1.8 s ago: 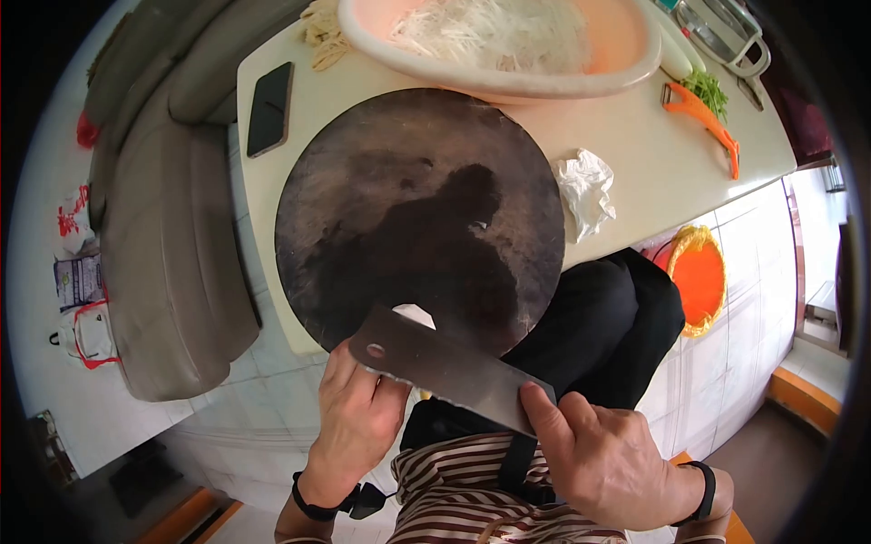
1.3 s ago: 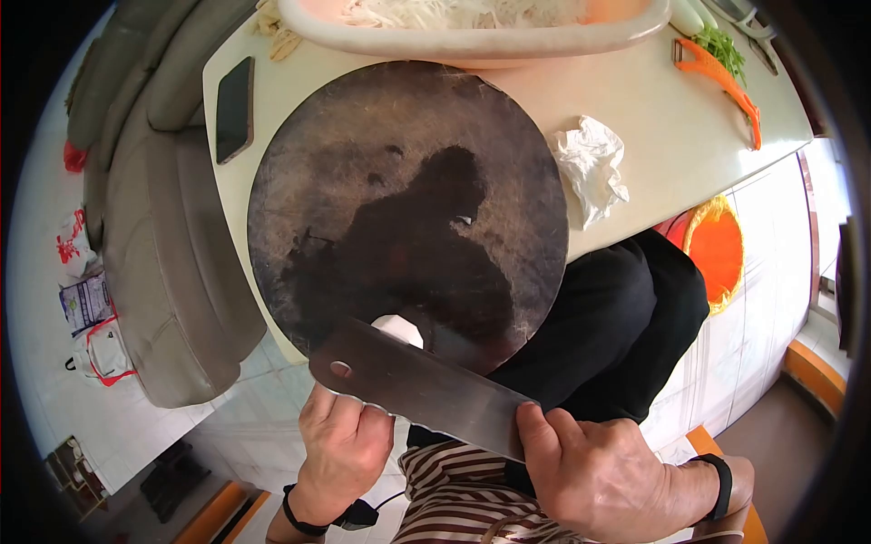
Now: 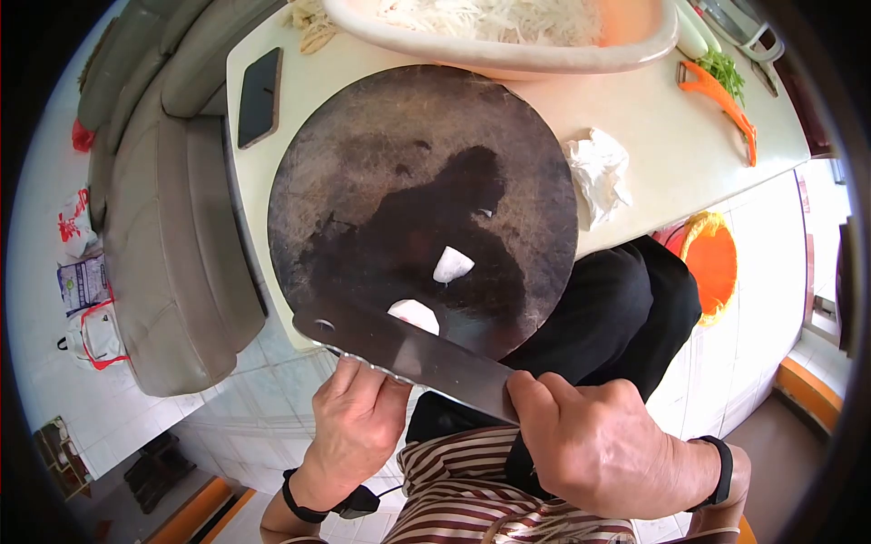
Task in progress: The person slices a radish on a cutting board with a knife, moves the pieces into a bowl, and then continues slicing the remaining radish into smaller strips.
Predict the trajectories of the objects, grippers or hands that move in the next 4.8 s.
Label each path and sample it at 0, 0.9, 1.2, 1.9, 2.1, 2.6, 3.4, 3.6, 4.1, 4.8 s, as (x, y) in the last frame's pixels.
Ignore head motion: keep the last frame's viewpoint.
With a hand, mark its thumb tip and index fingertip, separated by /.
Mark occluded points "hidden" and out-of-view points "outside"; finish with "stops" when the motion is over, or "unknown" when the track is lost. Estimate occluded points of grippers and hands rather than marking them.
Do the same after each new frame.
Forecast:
steel cleaver: (419, 359) (399, 324) (396, 317) (408, 356) (400, 351) (421, 288) (392, 332) (383, 317) (483, 243) (470, 313)
peeled white radish chunk: (411, 322) (413, 313) (412, 316) (411, 321) (411, 319) (409, 331) (411, 319) (406, 324) (393, 336) (390, 332)
left hand: (397, 377)/(403, 360) (410, 363)/(408, 347) (408, 367)/(407, 345) (392, 382)/(399, 375) (393, 381)/(398, 371) (404, 364)/(411, 342) (407, 367)/(407, 349) (407, 368)/(408, 351) (409, 359)/(392, 324) (407, 360)/(387, 319)
right hand: (540, 423)/(527, 387) (512, 394)/(518, 388) (493, 380)/(493, 366) (524, 420)/(522, 396) (520, 418)/(519, 396) (506, 365)/(507, 352) (510, 398)/(505, 380) (482, 385)/(485, 375) (527, 332)/(538, 363) (521, 398)/(532, 401)

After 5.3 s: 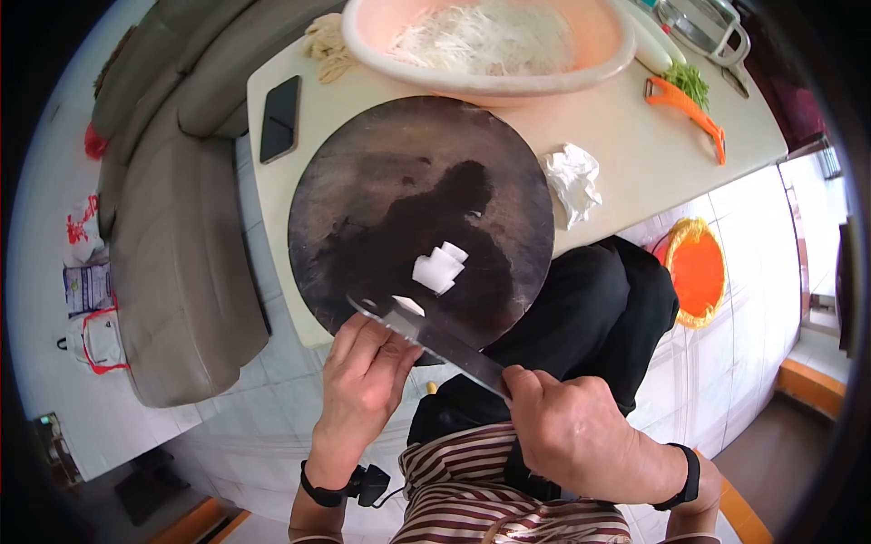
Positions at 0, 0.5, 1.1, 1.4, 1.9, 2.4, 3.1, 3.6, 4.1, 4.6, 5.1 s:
steel cleaver: (441, 345) (410, 326) (426, 294) (418, 335) (401, 317) (408, 296) (402, 323) (409, 325) (397, 324) (381, 297) (403, 309)
left hand: (410, 353)/(403, 336) (392, 357)/(402, 336) (409, 350)/(409, 322) (401, 357)/(400, 341) (404, 358)/(407, 330) (408, 350)/(409, 325) (404, 355)/(404, 336) (407, 356)/(403, 333) (392, 355)/(401, 335) (402, 353)/(404, 331) (411, 354)/(405, 335)
right hand: (520, 407)/(520, 383) (509, 394)/(506, 372) (506, 364)/(509, 354) (512, 399)/(511, 378) (491, 376)/(491, 362) (481, 359)/(484, 349) (501, 387)/(499, 372) (502, 382)/(502, 365) (491, 383)/(486, 357) (458, 357)/(460, 347) (504, 376)/(505, 360)

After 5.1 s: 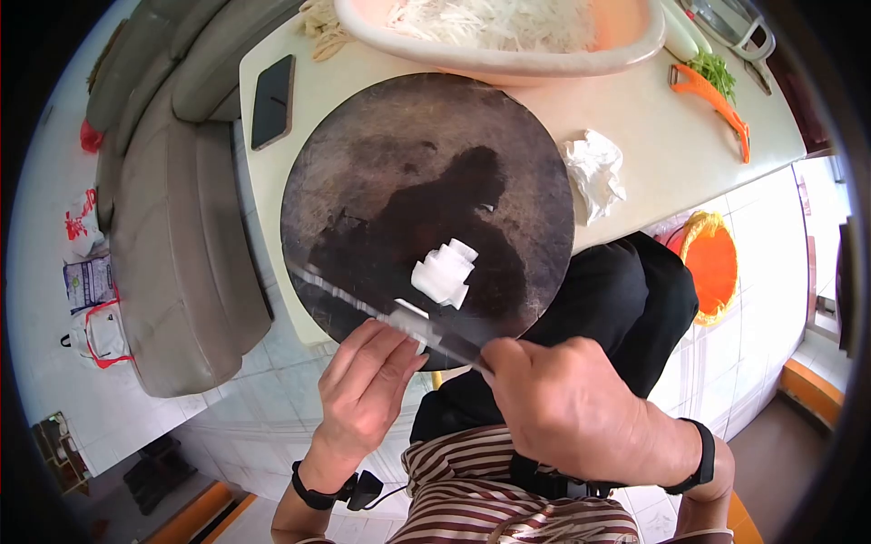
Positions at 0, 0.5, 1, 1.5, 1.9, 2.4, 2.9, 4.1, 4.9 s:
steel cleaver: (404, 321) (404, 342) (403, 290) (543, 252) (556, 316) (460, 391) (483, 360) (489, 376) (477, 335)
peeled white radish chunk: (407, 325) (406, 316) (403, 326) (371, 327) (360, 361) (339, 336) (324, 331) (350, 293) (396, 330)
translucent radish slice: hidden hidden hidden (397, 302) (397, 302) (397, 302) (397, 302) (397, 302) (447, 225)
left hand: (414, 361)/(408, 344) (396, 364)/(401, 351) (416, 359)/(409, 340) (393, 352)/(349, 308) (355, 374)/(320, 306) (309, 336)/(325, 300) (330, 347)/(291, 289) (363, 314)/(333, 275) (414, 354)/(387, 331)
right hand: (515, 396)/(517, 381) (512, 412)/(510, 389) (490, 359)/(495, 350) (571, 343)/(581, 383) (575, 388)/(577, 416) (507, 451)/(525, 469) (514, 423)/(521, 442) (535, 444)/(545, 450) (543, 424)/(546, 406)

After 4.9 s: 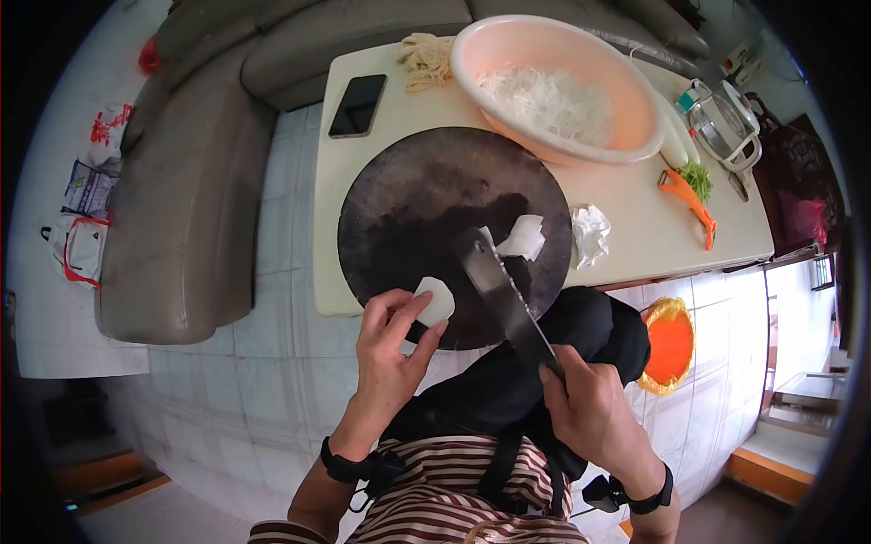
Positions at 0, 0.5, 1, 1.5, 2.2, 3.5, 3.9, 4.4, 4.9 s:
steel cleaver: (506, 302) (476, 325) (470, 309) (461, 289) (435, 283) (448, 270) (444, 300) (427, 281) (453, 270)
peeled white radish chunk: (431, 301) (442, 283) (446, 288) stops
left hand: (436, 328)/(427, 297) (435, 324)/(438, 302) (426, 331)/(432, 312) (433, 326)/(442, 296) (417, 328)/(436, 306) (436, 325)/(441, 300) (427, 331)/(436, 307) (415, 327)/(436, 304) (434, 326)/(443, 300)
right hand: (544, 380)/(548, 364) (547, 393)/(543, 359) (548, 375)/(549, 355) (531, 357)/(535, 342) (509, 347)/(509, 329) (506, 328)/(511, 318) (524, 364)/(526, 347) (501, 348)/(500, 327) (510, 340)/(515, 328)

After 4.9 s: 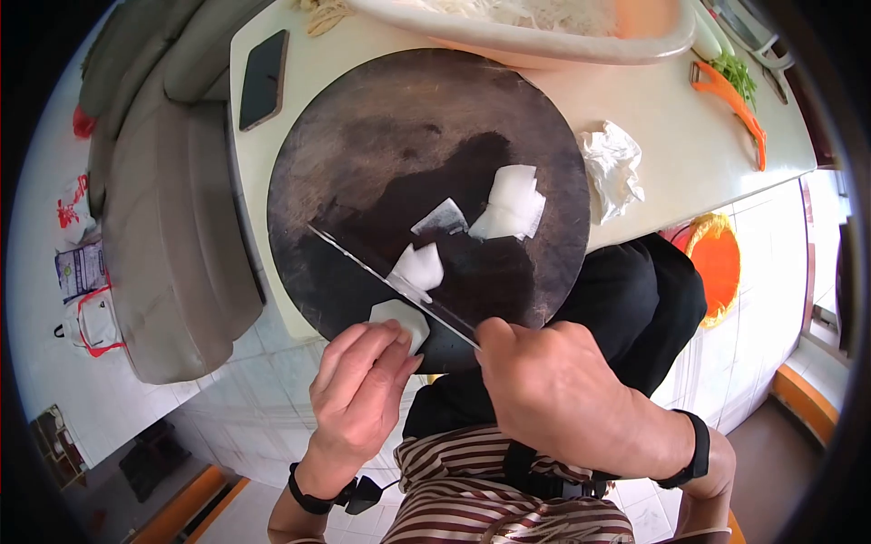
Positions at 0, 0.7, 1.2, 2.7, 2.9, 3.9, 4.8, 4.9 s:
steel cleaver: (406, 292) (386, 317) (389, 342) (357, 310) (349, 301) (477, 314) (588, 417) (598, 432)
peeled white radish chunk: (399, 326) (400, 324) (401, 322) (402, 322) (392, 317) (323, 280) stops
left hand: (406, 358)/(402, 336) (398, 364)/(399, 345) (404, 364)/(396, 347) (388, 370)/(394, 347) (393, 363)/(394, 345) (389, 367)/(405, 304) (429, 306)/(416, 276) (426, 311)/(418, 283)
right hand: (504, 379)/(507, 367) (489, 393)/(493, 383) (507, 415)/(498, 385) (455, 385)/(457, 361) (443, 377)/(445, 360) (513, 385)/(504, 394) (583, 464)/(568, 453) (590, 471)/(579, 461)

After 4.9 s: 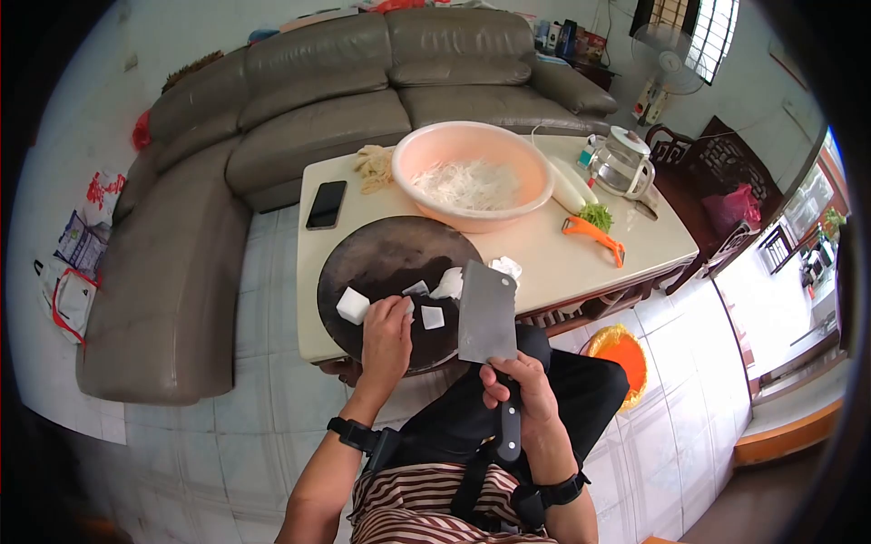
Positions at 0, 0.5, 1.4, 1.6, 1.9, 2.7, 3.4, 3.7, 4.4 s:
steel cleaver: (489, 320) (561, 334) (643, 369) (594, 356) (543, 329) (476, 351) (451, 329) (453, 328) (414, 357)
small pile of radish slices: (403, 317) (403, 317) (403, 317) (403, 317) (403, 317) (403, 317) (410, 298) stops
thin white radish slice: (407, 305) (393, 307) (395, 304) (395, 307) (388, 306) (367, 305) (394, 357) (396, 354) (403, 351)
left hand: (408, 316)/(407, 299) (392, 311)/(394, 295) (400, 313)/(399, 304) (396, 313)/(394, 300) (399, 317)/(402, 295) (354, 300)/(353, 282) (382, 351)/(376, 341) (386, 346)/(379, 337) (379, 362)/(374, 349)
right hand: (497, 358)/(489, 356) (572, 391)/(556, 371) (641, 422)/(610, 414) (610, 409)/(580, 404) (554, 365)/(543, 367) (501, 378)/(498, 370) (480, 352)/(470, 337) (481, 350)/(474, 334) (476, 370)/(454, 342)

